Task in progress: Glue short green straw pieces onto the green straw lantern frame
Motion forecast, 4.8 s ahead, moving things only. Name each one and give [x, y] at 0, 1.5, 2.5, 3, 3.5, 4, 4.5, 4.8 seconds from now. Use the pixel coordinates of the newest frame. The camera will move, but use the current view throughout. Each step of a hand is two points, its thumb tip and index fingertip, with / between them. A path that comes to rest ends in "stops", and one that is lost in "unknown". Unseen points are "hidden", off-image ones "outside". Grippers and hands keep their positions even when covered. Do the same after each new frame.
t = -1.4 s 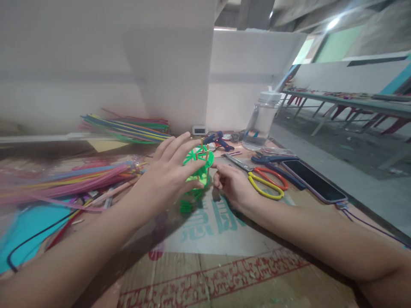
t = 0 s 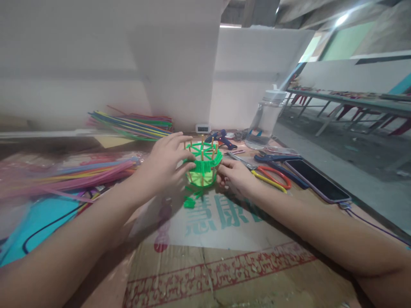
green straw lantern frame: [203, 165] [195, 159] stops
blue hot glue gun: [220, 138] [240, 122] [241, 161] [240, 161] [239, 162] stops
right hand: [211, 166]/[215, 173] [229, 132]/[231, 134] [229, 168]/[235, 168] [227, 169]/[234, 166] [229, 168]/[236, 169] [228, 169]/[235, 169] stops

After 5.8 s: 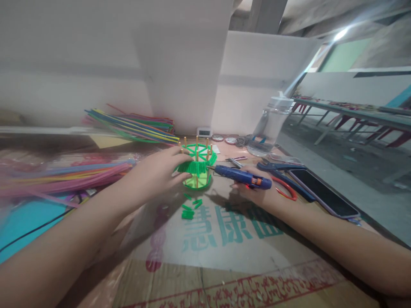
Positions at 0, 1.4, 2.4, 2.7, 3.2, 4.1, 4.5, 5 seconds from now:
blue hot glue gun: [243, 176] [243, 177] [242, 175] [242, 175] [242, 179] [225, 147] [222, 140] [223, 143]

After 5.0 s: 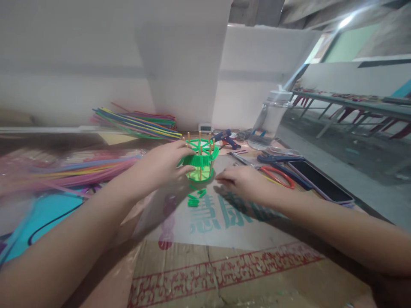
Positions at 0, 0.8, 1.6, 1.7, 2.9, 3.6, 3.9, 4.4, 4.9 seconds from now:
short green straw piece: [202, 192] [211, 168] [211, 165] [211, 164] [213, 164] hidden hidden hidden hidden
right hand: [220, 179]/[216, 181] [212, 178]/[213, 175] [213, 160]/[213, 168] [213, 160]/[213, 168] [214, 160]/[213, 171] [211, 166]/[206, 157] [210, 165]/[205, 158] [211, 167]/[208, 160] [211, 166]/[208, 161]

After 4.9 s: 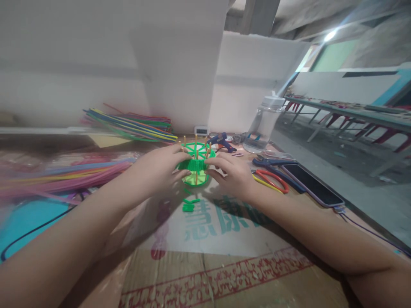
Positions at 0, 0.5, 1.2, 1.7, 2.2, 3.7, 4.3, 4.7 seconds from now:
left hand: [189, 171]/[192, 162] [190, 170]/[192, 162] [190, 170]/[191, 162] [187, 168]/[190, 161] [187, 169]/[190, 148] [175, 142]/[172, 146] [191, 203]/[192, 204] [192, 199]/[193, 200]
right hand: [206, 170]/[204, 165] [210, 170]/[203, 167] [209, 169]/[205, 164] [212, 169]/[213, 178] [210, 167]/[205, 170] [209, 184]/[212, 189] [214, 186]/[214, 191] [217, 192]/[215, 196]

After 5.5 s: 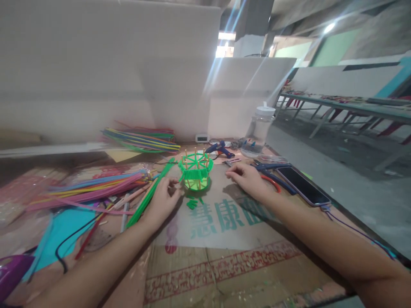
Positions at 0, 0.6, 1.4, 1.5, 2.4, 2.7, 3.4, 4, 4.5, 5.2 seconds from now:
blue hot glue gun: [218, 148] [217, 148] [227, 142] [234, 139] [234, 176] [233, 176] [233, 178] stops
left hand: [181, 187]/[179, 184] [191, 185]/[190, 189] [189, 185]/[189, 190] [189, 185]/[188, 190] [187, 186]/[188, 186] stops
right hand: [226, 172]/[228, 176] [226, 147]/[222, 147] [223, 149]/[225, 148] [226, 148]/[227, 151] [222, 186]/[228, 184] [221, 184]/[230, 184] [222, 183]/[231, 185] stops

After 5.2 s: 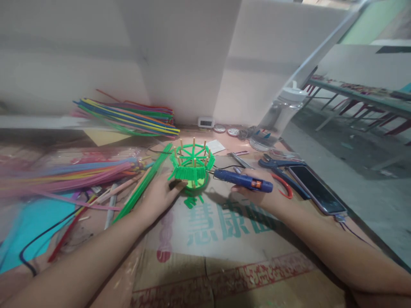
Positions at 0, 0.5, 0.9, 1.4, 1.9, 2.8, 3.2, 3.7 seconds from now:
blue hot glue gun: [243, 181] [242, 179] [244, 185] [243, 134] [224, 141] [228, 156] [227, 155] [225, 139]
right hand: [229, 186]/[241, 189] [228, 186]/[238, 187] [235, 199]/[243, 189] [235, 143]/[237, 140] [222, 146]/[227, 140] [196, 207]/[199, 198] [241, 152]/[233, 144] [232, 146]/[228, 142]

